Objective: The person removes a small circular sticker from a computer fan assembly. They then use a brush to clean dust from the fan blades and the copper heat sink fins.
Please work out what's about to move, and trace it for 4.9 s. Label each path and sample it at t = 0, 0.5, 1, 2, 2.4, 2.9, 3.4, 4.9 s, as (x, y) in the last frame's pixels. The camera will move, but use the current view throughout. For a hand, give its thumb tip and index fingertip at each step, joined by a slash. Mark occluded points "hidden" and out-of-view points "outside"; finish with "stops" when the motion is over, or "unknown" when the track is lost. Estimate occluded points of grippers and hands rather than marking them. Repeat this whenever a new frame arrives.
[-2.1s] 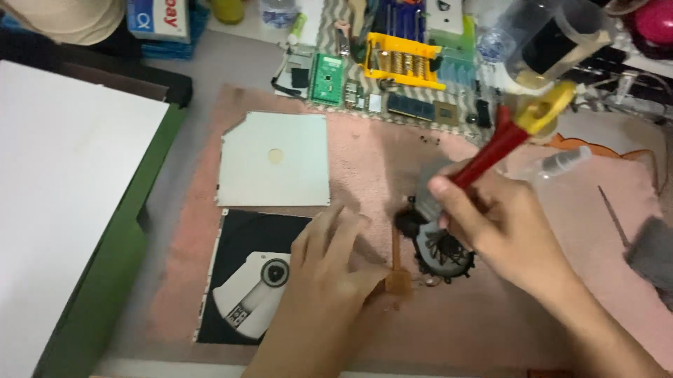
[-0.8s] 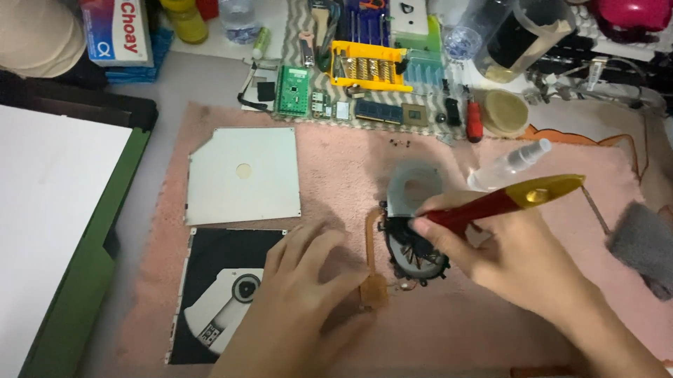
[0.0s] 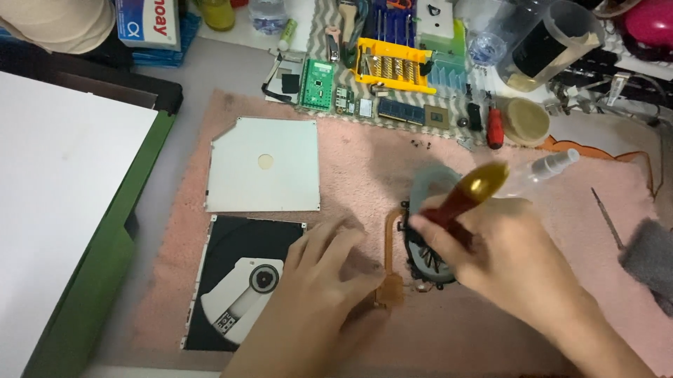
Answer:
red and gold handled brush: (454, 205) (513, 196) (431, 236) (548, 290) (558, 247) (541, 202) (539, 194) (550, 311)
right hand: (421, 232)/(424, 226) (446, 221)/(441, 217) (419, 251)/(411, 240) (472, 289)/(452, 276) (506, 270)/(473, 270) (501, 243)/(475, 242) (494, 226)/(470, 224) (481, 309)/(462, 313)

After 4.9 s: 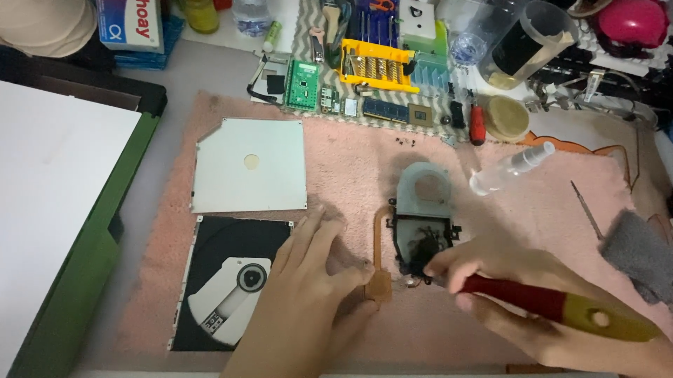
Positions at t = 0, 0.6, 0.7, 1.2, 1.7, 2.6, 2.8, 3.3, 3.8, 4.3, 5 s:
red and gold handled brush: (531, 299) (530, 189) (515, 193) (496, 285) (461, 303) (462, 315) (498, 318) (612, 285) (582, 292) (563, 283) outside
laptop fan assembly with copper heat pipe: (423, 225) (422, 226) (423, 227) (420, 226) (424, 220) (427, 225) (428, 227) (425, 233) (443, 231) (447, 245) (445, 284)
left hand: (377, 305)/(369, 280) (373, 303)/(371, 280) (373, 303)/(371, 280) (374, 303)/(370, 281) (372, 302)/(370, 281) (373, 301)/(373, 278) (375, 300)/(373, 280) (309, 283)/(351, 246) (463, 276)/(425, 182) (443, 314)/(442, 179) (459, 321)/(437, 246)
right hand: (466, 300)/(447, 305) (475, 233)/(463, 211) (459, 234)/(444, 213) (445, 277)/(444, 261) (417, 280)/(421, 258) (430, 294)/(423, 272) (456, 294)/(452, 270) (569, 260)/(561, 254) (549, 261)/(549, 247) (529, 261)/(529, 258) (629, 265)/(574, 249)

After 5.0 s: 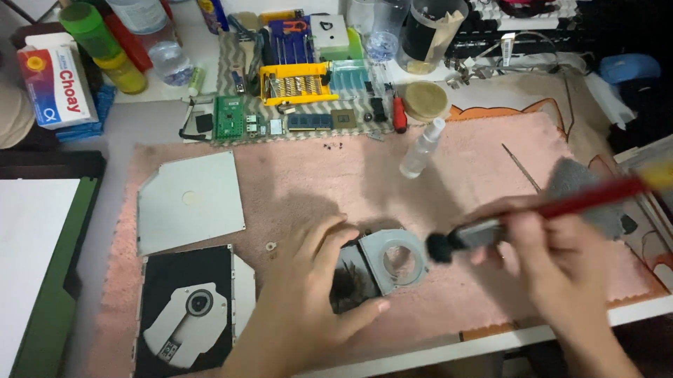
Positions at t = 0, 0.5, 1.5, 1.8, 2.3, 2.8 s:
red and gold handled brush: (552, 212) (419, 220) (429, 259) (459, 265) (477, 220) (423, 218)
right hand: (507, 215)/(472, 211) (379, 255)/(372, 247) (396, 277)/(379, 276) (415, 284)/(411, 287) (428, 250)/(419, 243) (381, 246)/(375, 246)

